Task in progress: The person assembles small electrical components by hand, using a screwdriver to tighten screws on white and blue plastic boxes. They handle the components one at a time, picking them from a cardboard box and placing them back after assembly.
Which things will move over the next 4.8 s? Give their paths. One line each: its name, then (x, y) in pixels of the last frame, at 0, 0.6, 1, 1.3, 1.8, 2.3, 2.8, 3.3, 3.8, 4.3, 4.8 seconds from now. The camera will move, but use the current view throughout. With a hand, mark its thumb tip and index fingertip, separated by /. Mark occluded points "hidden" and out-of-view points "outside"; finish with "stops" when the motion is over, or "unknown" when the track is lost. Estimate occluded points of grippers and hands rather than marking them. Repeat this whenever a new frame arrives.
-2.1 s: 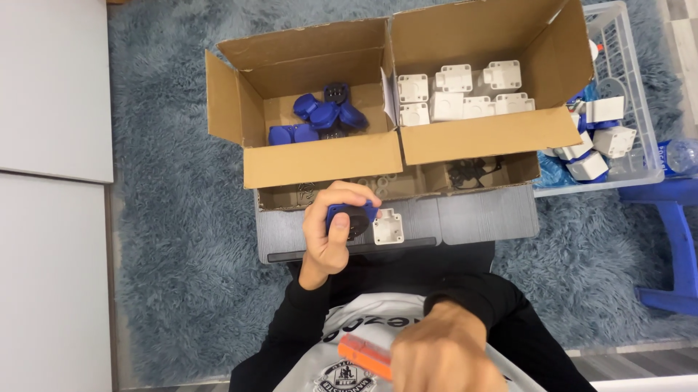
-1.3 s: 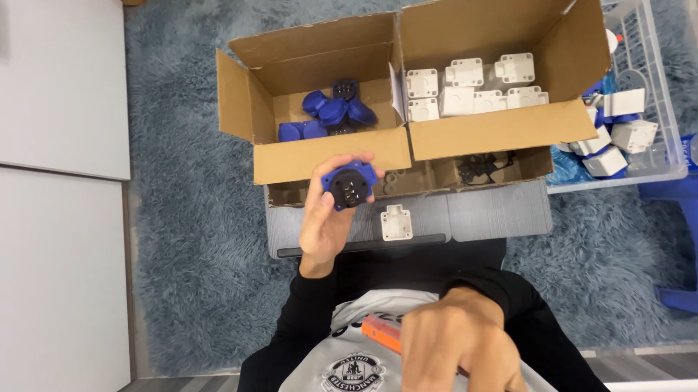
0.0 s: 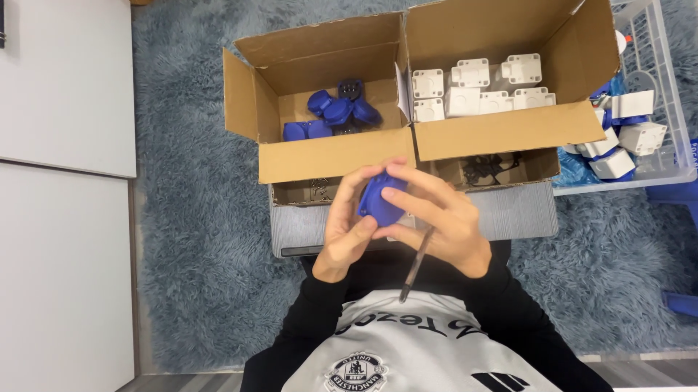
blue socket with hinged lid and black back: (383, 199) (381, 202) (381, 208) (379, 209) (385, 209) (383, 199) (392, 204) (391, 197) (398, 193) (384, 194) (286, 176)
orange-handled screwdriver: (423, 248) (430, 228) (437, 235) (461, 218) (438, 215) (423, 239) (445, 224) (445, 222) (447, 223) (446, 220) (482, 223)
left hand: (372, 218)/(377, 161) (345, 202)/(378, 170) (341, 199)/(384, 178) (345, 198)/(392, 186) (352, 196)/(395, 174) (359, 203)/(384, 163) (407, 228)/(397, 177) (393, 219)/(389, 169) (401, 216)/(390, 163) (381, 214)/(366, 195) (289, 178)/(287, 153)
right hand: (371, 225)/(382, 189) (384, 219)/(381, 207) (381, 236)/(385, 203) (425, 216)/(401, 193) (440, 201)/(409, 188) (380, 220)/(389, 192) (412, 208)/(408, 179) (412, 203)/(410, 189) (420, 196)/(416, 170) (415, 207)/(416, 181) (447, 234)/(451, 216)

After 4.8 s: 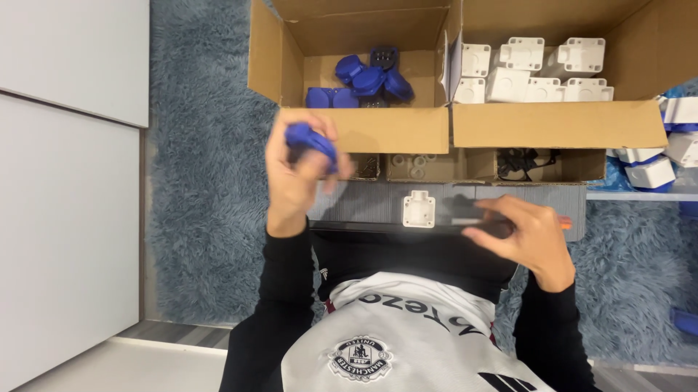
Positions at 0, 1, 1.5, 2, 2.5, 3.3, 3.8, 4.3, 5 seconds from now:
blue socket with hinged lid and black back: (310, 147) (344, 99) stops
orange-handled screwdriver: (513, 222) (505, 203) stops
white plastic housing: (419, 210) (419, 210) (419, 210) (428, 226) (440, 223) (407, 208) (419, 205) (429, 208) (440, 218)
left hand: (318, 152)/(317, 123) (344, 138)/(349, 127) (437, 244)/(408, 188) (435, 254)/(424, 199) (416, 237)/(423, 188) (373, 205)/(417, 180) (399, 226)/(406, 170) (425, 238)/(410, 169) (428, 240)/(421, 188)
right hand: (470, 228)/(478, 210) (473, 199)/(470, 195) (465, 203)/(465, 196) (455, 224)/(448, 201) (431, 248)/(449, 199) (422, 238)/(444, 189) (442, 250)/(452, 187) (434, 241)/(461, 181) (470, 255)/(462, 190)

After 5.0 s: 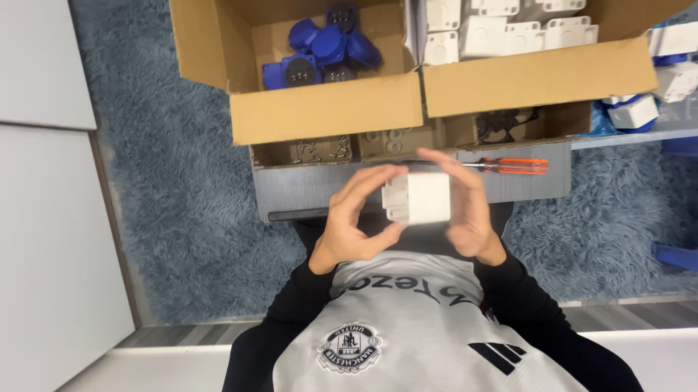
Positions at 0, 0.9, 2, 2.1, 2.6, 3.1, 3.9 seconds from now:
left hand: (408, 223)/(394, 168) (409, 228)/(404, 178) (398, 224)/(397, 181) (400, 221)/(402, 191) (400, 228)/(394, 169) (401, 235)/(396, 162) (403, 227)/(396, 178)
right hand: (453, 234)/(439, 163) (428, 214)/(432, 159) (434, 232)/(435, 158) (443, 225)/(432, 152) (423, 223)/(422, 185) (420, 218)/(428, 171) (420, 229)/(419, 176)

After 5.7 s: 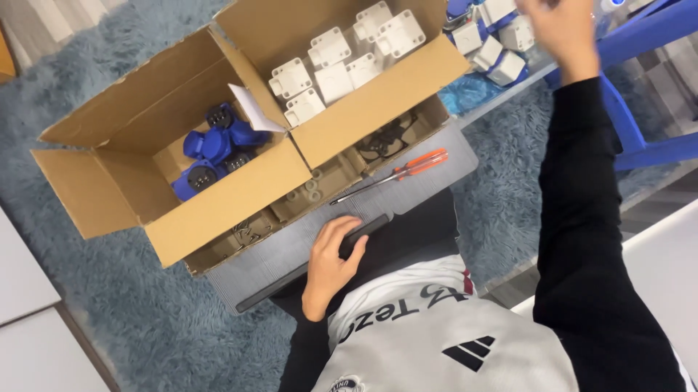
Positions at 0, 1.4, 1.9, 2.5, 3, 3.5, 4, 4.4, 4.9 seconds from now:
assembled white and blue socket box: hidden hidden (516, 110) (345, 236) (333, 231) stops
small white threaded cap: hidden hidden hidden (340, 245) (327, 237) hidden hidden hidden hidden
left hand: (365, 237)/(361, 223) (362, 228)/(358, 215) (370, 242)/(366, 230) (345, 257)/(336, 235) (331, 250)/(325, 225) (328, 238)/(327, 223) (331, 239)/(332, 231) stops

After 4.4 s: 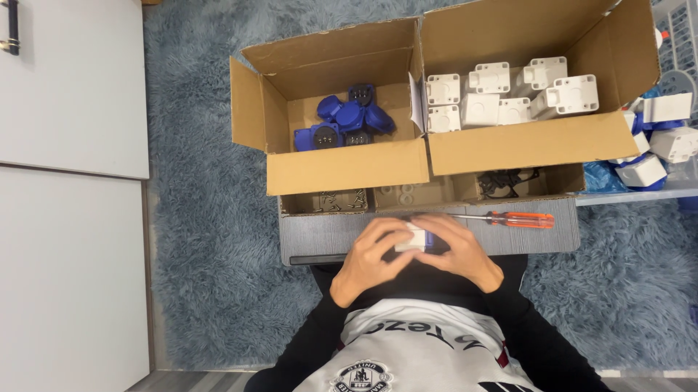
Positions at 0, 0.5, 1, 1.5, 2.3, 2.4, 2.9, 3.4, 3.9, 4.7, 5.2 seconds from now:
small white threaded cap: hidden hidden hidden hidden hidden hidden hidden hidden hidden (383, 229) (400, 215)
left hand: (412, 246)/(414, 238) (413, 246)/(417, 238) (412, 245)/(419, 240) (411, 246)/(419, 243) (418, 247)/(416, 235) (414, 250)/(419, 239) (414, 247)/(417, 235) (415, 245)/(416, 235) (405, 241)/(408, 231) (391, 234)/(396, 222) (407, 220)/(402, 223)

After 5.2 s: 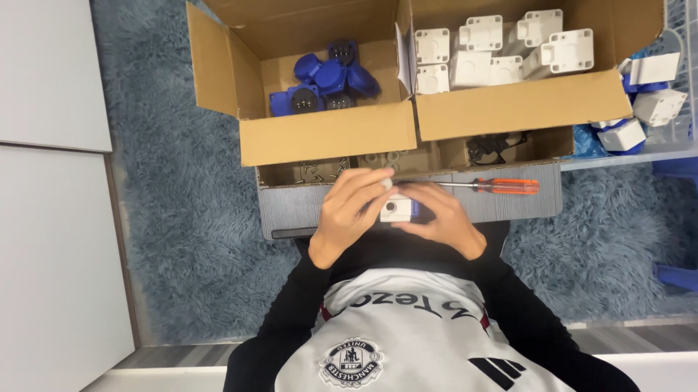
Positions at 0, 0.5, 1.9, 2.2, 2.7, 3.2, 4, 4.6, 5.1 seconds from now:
orange-handled screwdriver: (477, 185) (477, 185) (504, 210) (495, 213) (489, 213) (489, 215) stops
small white threaded cap: (386, 183) (404, 164) stops
left hand: (395, 188)/(389, 191) (397, 191)/(397, 189) (405, 218)/(399, 193) stops
right hand: (393, 225)/(396, 190) (396, 224)/(400, 191) (539, 216)/(540, 207) (529, 216)/(529, 208) (522, 215)/(524, 209) (519, 212)/(515, 211) (510, 223)/(505, 210) (509, 222)/(512, 208) (506, 221)/(512, 208)

